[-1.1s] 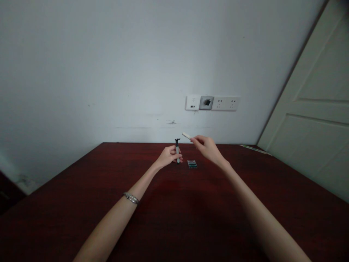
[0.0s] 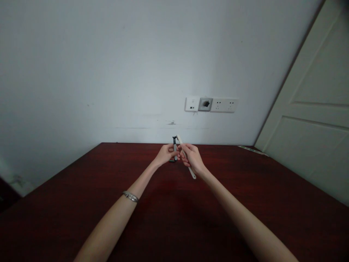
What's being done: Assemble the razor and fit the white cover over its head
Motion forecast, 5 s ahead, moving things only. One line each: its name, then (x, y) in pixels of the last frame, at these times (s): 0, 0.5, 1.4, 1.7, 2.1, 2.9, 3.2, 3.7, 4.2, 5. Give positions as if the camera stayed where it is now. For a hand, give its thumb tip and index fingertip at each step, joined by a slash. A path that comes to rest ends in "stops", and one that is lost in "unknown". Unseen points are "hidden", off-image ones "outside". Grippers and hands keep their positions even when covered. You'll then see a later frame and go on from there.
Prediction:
white toothbrush: (187, 158) (182, 161) (192, 148) (196, 144) (203, 145) (205, 147) (199, 149) (198, 153) (195, 156) (185, 175)
right hand: (181, 144)/(180, 148) (177, 147)/(176, 151) (183, 146)/(183, 148) (188, 143)/(187, 145) (193, 141)/(196, 148) (194, 144)/(198, 151) (195, 147)/(196, 153) (192, 149)/(190, 149) (191, 151)/(191, 153) (183, 168)/(183, 169)

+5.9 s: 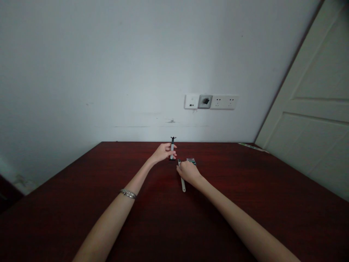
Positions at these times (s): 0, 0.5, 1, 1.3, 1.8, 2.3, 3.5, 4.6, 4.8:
dark razor blade cartridge: hidden (191, 161) (191, 161) (191, 161) (191, 160) (191, 156) (180, 152) stops
right hand: (179, 165)/(182, 168) (194, 160)/(192, 161) (193, 161)/(191, 162) (193, 162)/(191, 162) (193, 160)/(192, 162) (193, 155)/(192, 157) (182, 150)/(181, 153) (184, 152)/(181, 150) (183, 152)/(181, 151)

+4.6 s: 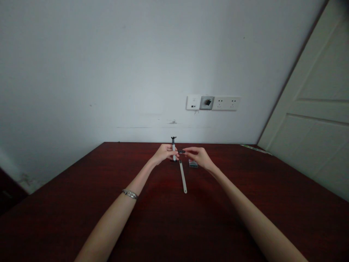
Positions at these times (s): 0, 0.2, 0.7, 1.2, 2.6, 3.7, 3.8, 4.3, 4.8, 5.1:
silver and black razor handle: (174, 148) (174, 149) (174, 146) (177, 152) (179, 155) stops
dark razor blade cartridge: (182, 153) (182, 153) (185, 148) (183, 139) (180, 144) (178, 145) stops
left hand: (179, 152)/(177, 152) (179, 153)/(177, 152) (178, 151)/(177, 148) (183, 159)/(178, 155) (184, 160)/(179, 157) (184, 159)/(182, 160) (184, 159)/(181, 162) stops
right hand: (185, 153)/(182, 151) (185, 153)/(182, 151) (187, 147)/(186, 146) (187, 141)/(187, 139) (185, 145)/(183, 143) (183, 146)/(181, 145) stops

